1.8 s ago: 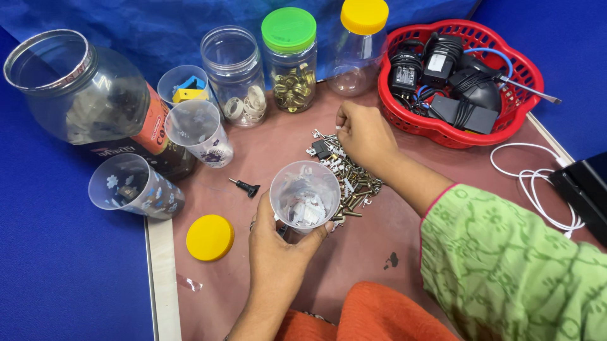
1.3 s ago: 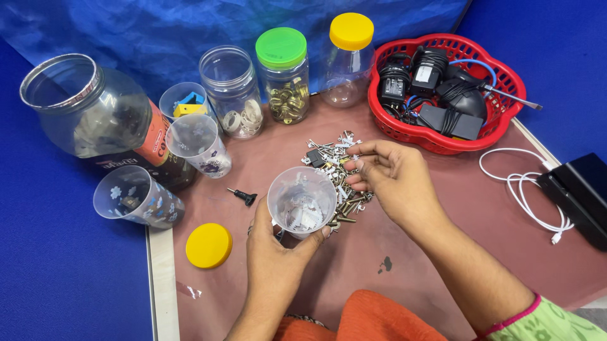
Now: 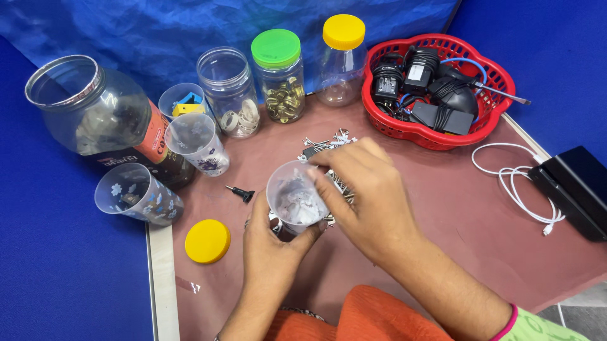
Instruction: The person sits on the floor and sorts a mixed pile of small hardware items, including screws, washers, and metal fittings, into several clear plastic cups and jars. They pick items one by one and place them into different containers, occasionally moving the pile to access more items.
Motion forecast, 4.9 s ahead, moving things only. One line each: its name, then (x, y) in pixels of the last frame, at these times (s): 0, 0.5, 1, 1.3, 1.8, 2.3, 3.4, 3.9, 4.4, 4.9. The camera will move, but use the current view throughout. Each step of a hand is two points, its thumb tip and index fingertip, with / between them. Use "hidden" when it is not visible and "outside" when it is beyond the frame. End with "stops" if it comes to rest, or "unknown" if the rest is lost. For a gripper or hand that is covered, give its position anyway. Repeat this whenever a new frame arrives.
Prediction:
clear plastic cup with purple flowers and white clips: (298, 196) (263, 200) (267, 204) (268, 204) (267, 205) (267, 204) (236, 187) (228, 196) (222, 198) (222, 199)
small black rectangular block: (310, 152) (310, 152) (310, 152) (310, 152) (306, 148) (302, 139) (216, 101) (64, 35) (30, 73) hidden
pile of mixed screws and small hardware: (334, 166) (334, 166) (316, 180) (310, 179) (323, 171) stops
left hand: (320, 225)/(288, 189) (289, 225)/(257, 198) (294, 228)/(258, 198) (294, 228)/(259, 198) (292, 228)/(259, 199) (293, 228)/(258, 199) (269, 212)/(222, 177) (261, 213)/(208, 181) (254, 217)/(211, 192) (254, 216)/(209, 188)
right hand: (314, 175)/(317, 161) (360, 200)/(360, 166) (325, 184)/(325, 163) (317, 162)/(320, 150) (311, 149)/(315, 147) (313, 136)/(304, 138) (221, 102)/(201, 78) (108, 86)/(50, 39) (132, 139)/(39, 83) (138, 117)/(57, 73)

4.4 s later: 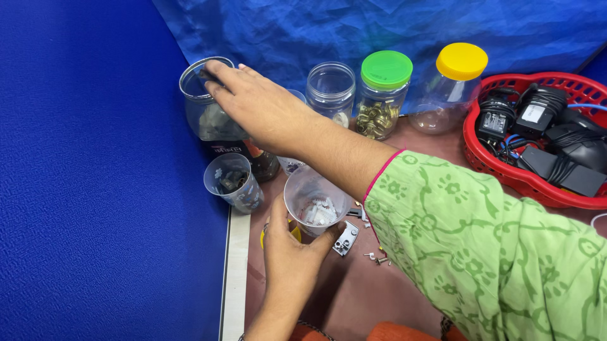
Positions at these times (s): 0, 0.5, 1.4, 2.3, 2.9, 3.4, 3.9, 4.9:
clear plastic cup with purple flowers and white clips: (317, 201) (316, 202) (372, 221) (350, 215) (357, 215) (374, 220) (371, 224) (381, 223)
small white cable clip: hidden hidden hidden hidden (434, 165) (457, 186) (381, 205) hidden
left hand: (343, 226)/(309, 193) (342, 224)/(308, 189) (391, 254)/(362, 208) (370, 243)/(341, 206) (375, 246)/(347, 206) (393, 254)/(364, 209) (395, 258)/(369, 211) (398, 256)/(369, 213)
right hand: (256, 134)/(210, 82) (269, 118)/(228, 77) (471, 210)/(474, 209) (431, 167)/(429, 165) (443, 173)/(447, 169) (447, 193)/(449, 184) (384, 215)/(386, 203) (451, 239)/(443, 208)

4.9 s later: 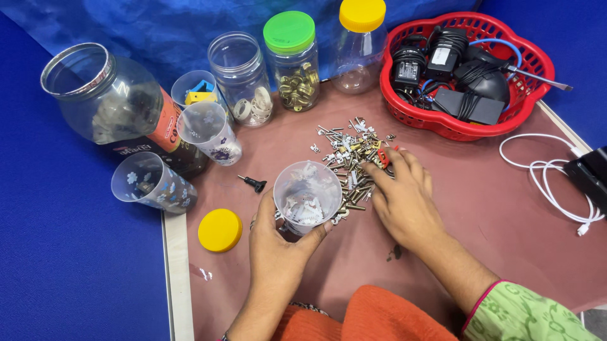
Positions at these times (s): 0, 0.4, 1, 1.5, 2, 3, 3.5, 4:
clear plastic cup with purple flowers and white clips: (307, 196) (312, 197) (304, 196) (273, 190) (253, 182) (246, 193) (265, 193) (306, 218)
red plastic piece: (383, 158) (387, 156) (371, 117) (310, 111) (147, 68) (101, 131) hidden hidden
left hand: (328, 224)/(294, 188) (334, 226)/(301, 190) (326, 224)/(288, 183) (300, 215)/(262, 185) (284, 206)/(242, 177) (275, 216)/(235, 186) (293, 220)/(258, 188) (330, 246)/(297, 210)
right hand: (379, 193)/(367, 166) (401, 157)/(389, 147) (372, 133)/(374, 126) (309, 119)/(306, 103) (162, 56)/(150, 50) (116, 113)/(47, 59) (310, 125)/(292, 96) (380, 217)/(365, 188)

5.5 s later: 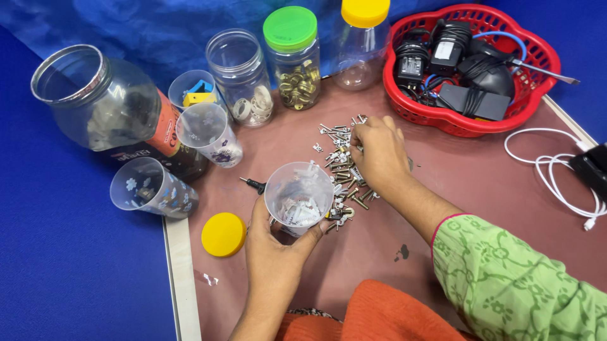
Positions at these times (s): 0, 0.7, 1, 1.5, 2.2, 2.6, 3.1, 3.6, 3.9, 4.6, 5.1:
clear plastic cup with purple flowers and white clips: (298, 197) (307, 193) (301, 198) (290, 209) (289, 204) (295, 126) (278, 111) stops
black thumb screw: (254, 185) (254, 185) (254, 185) (254, 185) (254, 185) (254, 185) (254, 185) (254, 185) (254, 185) (270, 187) (314, 172)
pile of mixed screws and small hardware: (345, 171) (345, 171) (345, 171) (345, 171) (345, 171) (345, 171) (345, 171) (357, 176) (360, 175) (336, 190) (344, 180)
small white cable clip: hidden (355, 142) (311, 154) hidden hidden hidden hidden hidden hidden hidden hidden
left hand: (327, 224)/(295, 191) (337, 223)/(306, 187) (335, 225)/(301, 185) (327, 229)/(294, 189) (311, 237)/(282, 196) (316, 242)/(262, 207) (302, 229)/(270, 201) (349, 154)/(331, 124) (351, 177)/(338, 148) (282, 196)/(270, 182) (297, 216)/(268, 200)
right hand: (355, 148)/(357, 145) (355, 146)/(356, 138) (308, 161)/(313, 150) (283, 205)/(293, 190) (289, 254)/(290, 157) (288, 149)/(309, 82) (340, 133)/(348, 99) (362, 149)/(357, 119) (371, 169)/(360, 145) (334, 175)/(325, 165) (374, 168)/(375, 138)

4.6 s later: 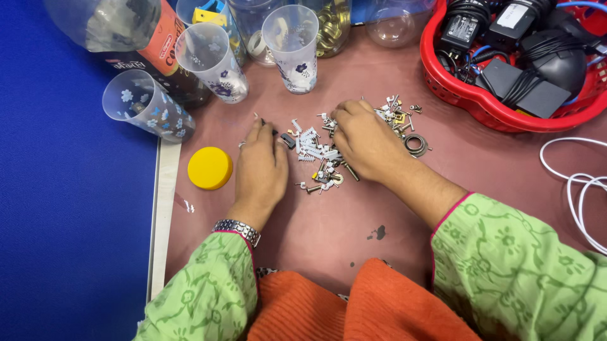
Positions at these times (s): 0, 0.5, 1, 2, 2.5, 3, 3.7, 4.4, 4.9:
gray metal fitting plate: (276, 157) (275, 154) (297, 153) (305, 140) (306, 138) (308, 136) (303, 131) (294, 112) (257, 128)
black thumb screw: (267, 126) (312, 116) stops
pile of mixed screws and small hardware: (336, 147) (348, 139) (352, 141) (352, 137) (344, 139) (356, 137) stops
left hand: (279, 140)/(272, 122) (289, 164)/(264, 140) (262, 172)/(248, 149) (358, 202)/(305, 137) (358, 182)/(313, 118) (319, 145)/(309, 129) (309, 138)/(296, 116) (275, 114)/(293, 113) (257, 126)/(245, 111)
right hand: (339, 130)/(334, 118) (385, 133)/(397, 99) (300, 266)/(282, 238) (377, 144)/(412, 100) (356, 119)/(367, 96) (407, 123)/(417, 101) (406, 129)/(420, 103) (405, 127)/(417, 105) (403, 126)/(416, 105)

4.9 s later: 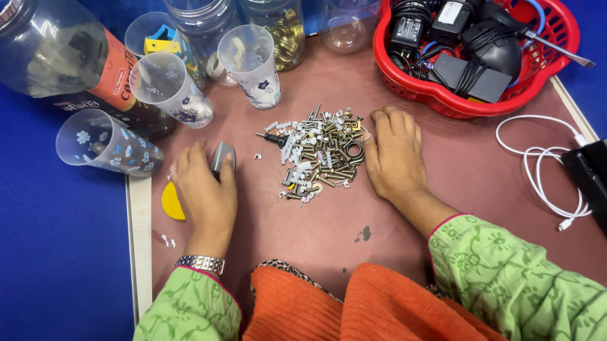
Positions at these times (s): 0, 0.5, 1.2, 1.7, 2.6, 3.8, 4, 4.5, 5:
small white cable clip: hidden hidden hidden hidden hidden hidden hidden (241, 59) (233, 37)
left hand: (223, 156)/(208, 143) (269, 125)/(265, 119) (263, 120)/(259, 116) (234, 62)/(235, 44) (296, 138)/(296, 122) (276, 124)/(280, 123) (269, 121)/(276, 111) (247, 67)/(234, 58) (240, 51)/(232, 19)

